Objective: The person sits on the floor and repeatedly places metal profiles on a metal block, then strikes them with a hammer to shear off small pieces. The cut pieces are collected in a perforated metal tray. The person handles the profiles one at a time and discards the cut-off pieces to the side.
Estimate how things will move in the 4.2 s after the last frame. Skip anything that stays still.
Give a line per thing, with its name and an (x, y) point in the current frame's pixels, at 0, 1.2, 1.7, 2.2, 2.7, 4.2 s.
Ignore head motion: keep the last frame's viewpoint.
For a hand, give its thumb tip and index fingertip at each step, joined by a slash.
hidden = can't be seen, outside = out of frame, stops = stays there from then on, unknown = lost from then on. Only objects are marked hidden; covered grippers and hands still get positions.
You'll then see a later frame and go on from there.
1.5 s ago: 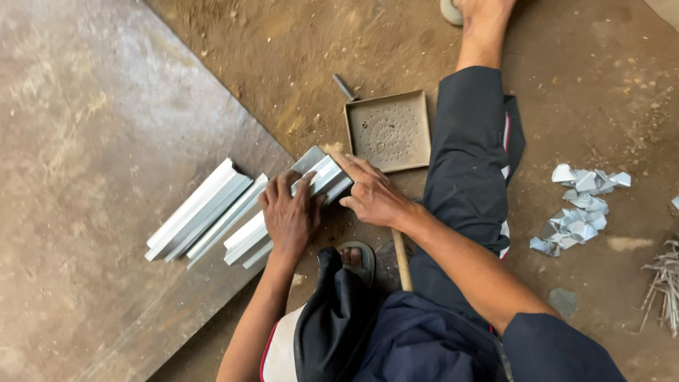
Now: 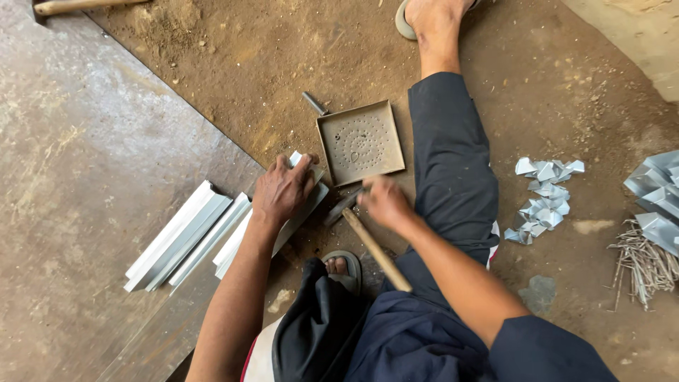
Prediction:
folded silver metal profile: (265, 218) (253, 217) (261, 210) (255, 203) (255, 203) (236, 208)
left hand: (311, 179)/(311, 159) (313, 168)/(309, 157) (304, 157)/(312, 153) (287, 143)/(301, 154) (285, 144)/(296, 148) (259, 162)/(268, 167)
right hand: (357, 193)/(367, 182) (357, 149)/(362, 166) (325, 194)/(323, 190) (307, 173)/(309, 160) (359, 193)/(359, 188) (305, 145)/(310, 157)

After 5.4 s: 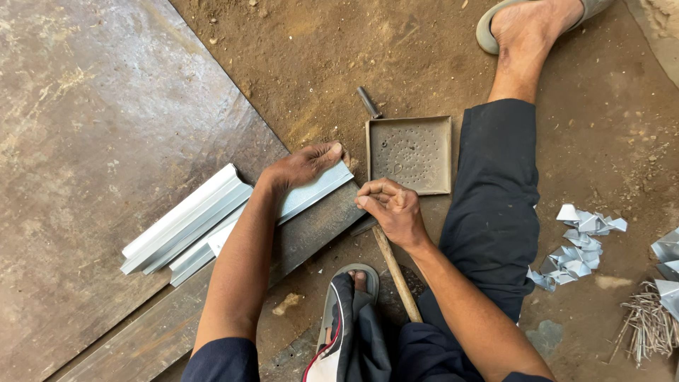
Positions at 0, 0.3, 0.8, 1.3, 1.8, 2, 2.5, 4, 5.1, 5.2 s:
folded silver metal profile: (285, 204) (284, 199) (286, 205) (290, 204) (292, 203) (291, 199) (290, 200) (280, 196) (257, 279) (258, 278)
small wooden-handled steel hammer: (393, 264) (393, 264) (393, 264) (394, 262) (403, 265) (387, 230) (377, 216) (439, 263) (408, 272) (408, 272)
left hand: (342, 151)/(347, 162) (333, 138)/(341, 150) (342, 148)/(350, 155) (347, 151)/(354, 161) (350, 146)/(356, 159) (350, 145)/(358, 156) (351, 145)/(358, 151) (344, 166)/(345, 136) (318, 232)/(299, 206) (318, 233)/(299, 207)
right hand: (363, 199)/(361, 194) (348, 177)/(347, 179) (355, 177)/(356, 165) (376, 267)/(396, 258) (406, 267)/(395, 276) (400, 239)/(399, 250) (388, 233)/(391, 237) (423, 271)/(439, 286) (405, 195)/(411, 189) (417, 192)/(418, 197)

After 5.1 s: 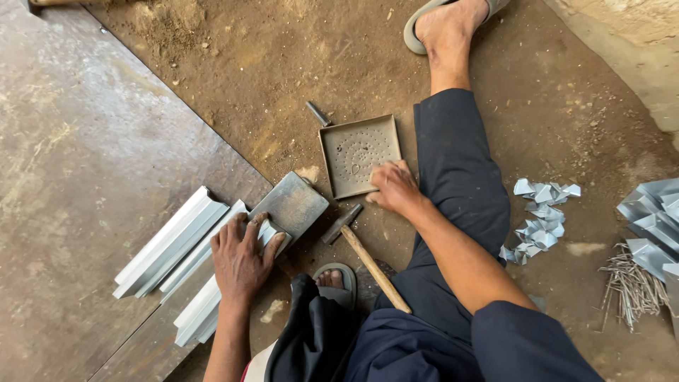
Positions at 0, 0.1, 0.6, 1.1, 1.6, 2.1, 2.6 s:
square perforated metal tray: (362, 156) (361, 155) (357, 150) (327, 70) (349, 73) (371, 133) (366, 144)
left hand: (282, 235)/(261, 214) (282, 236)/(261, 215) (281, 232)/(258, 211) (282, 231)/(257, 211) (281, 230)/(256, 211) (278, 234)/(265, 212) (245, 266)/(232, 236)
right hand: (369, 193)/(374, 187) (380, 188)/(382, 193) (388, 177)/(388, 179) (339, 73)/(358, 76) (365, 76)/(378, 79) (390, 162)/(382, 145) (358, 271)/(375, 257)

